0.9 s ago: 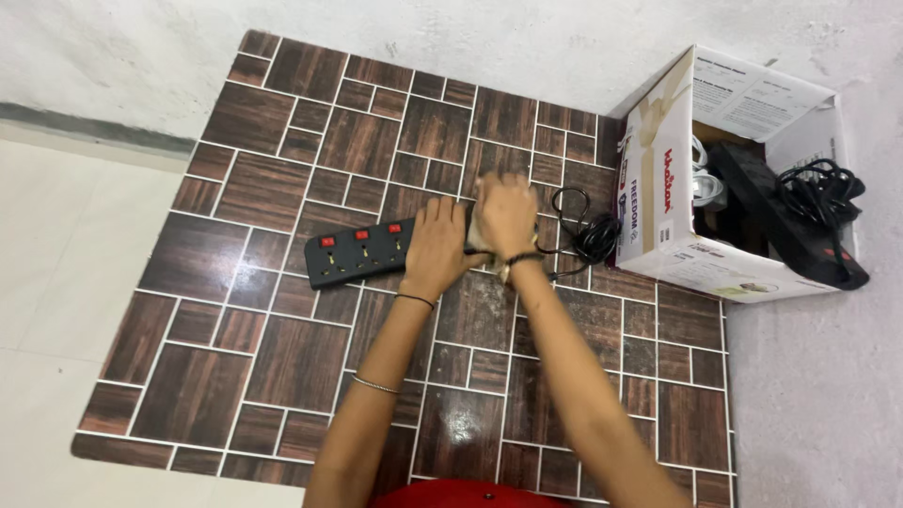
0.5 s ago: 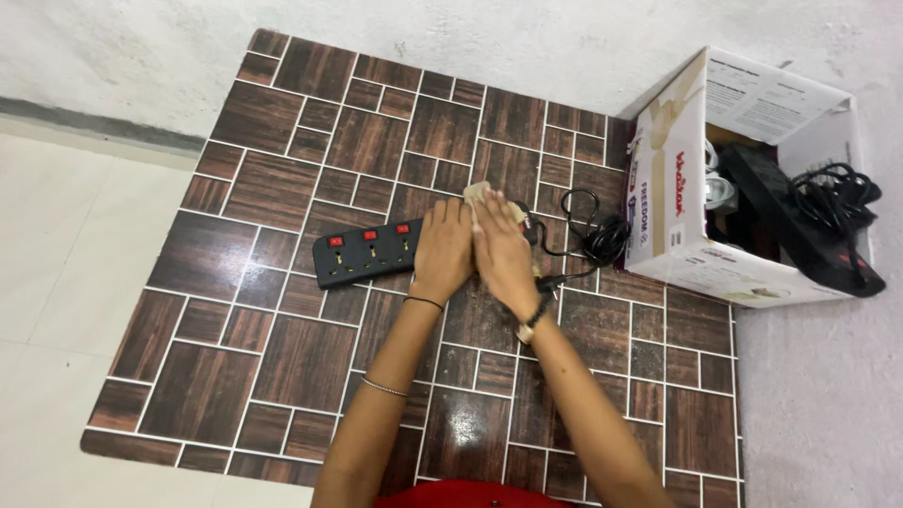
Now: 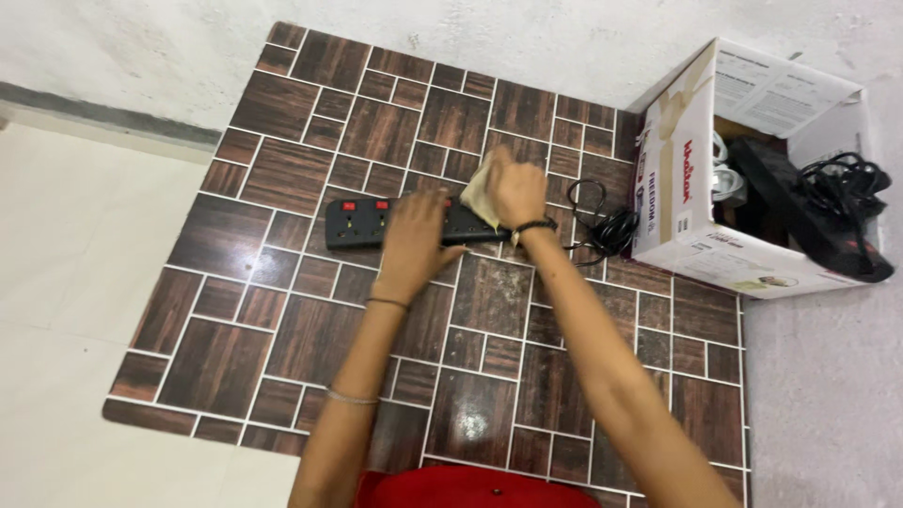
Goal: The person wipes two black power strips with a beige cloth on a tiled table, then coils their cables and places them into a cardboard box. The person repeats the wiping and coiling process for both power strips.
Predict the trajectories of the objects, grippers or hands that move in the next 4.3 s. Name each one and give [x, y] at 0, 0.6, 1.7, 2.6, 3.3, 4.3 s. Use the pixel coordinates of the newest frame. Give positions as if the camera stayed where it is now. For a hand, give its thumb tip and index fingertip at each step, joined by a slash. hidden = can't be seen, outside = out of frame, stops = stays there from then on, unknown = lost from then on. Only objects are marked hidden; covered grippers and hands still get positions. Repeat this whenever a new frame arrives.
beige cloth: [485, 195] [425, 210] [365, 228] [347, 247] [453, 230] [477, 226]
black power strip with red switches: [427, 220] [448, 224] [437, 222] [435, 222] [446, 232] [417, 232]
left hand: [466, 251]/[439, 189] [396, 264]/[353, 208] [356, 258]/[337, 222] [354, 264]/[336, 219] [450, 232]/[426, 184] [455, 221]/[443, 198]
right hand: [500, 154]/[498, 154] [413, 182]/[423, 180] [323, 239]/[323, 207] [328, 234]/[333, 205] [462, 226]/[457, 196] [463, 210]/[472, 200]

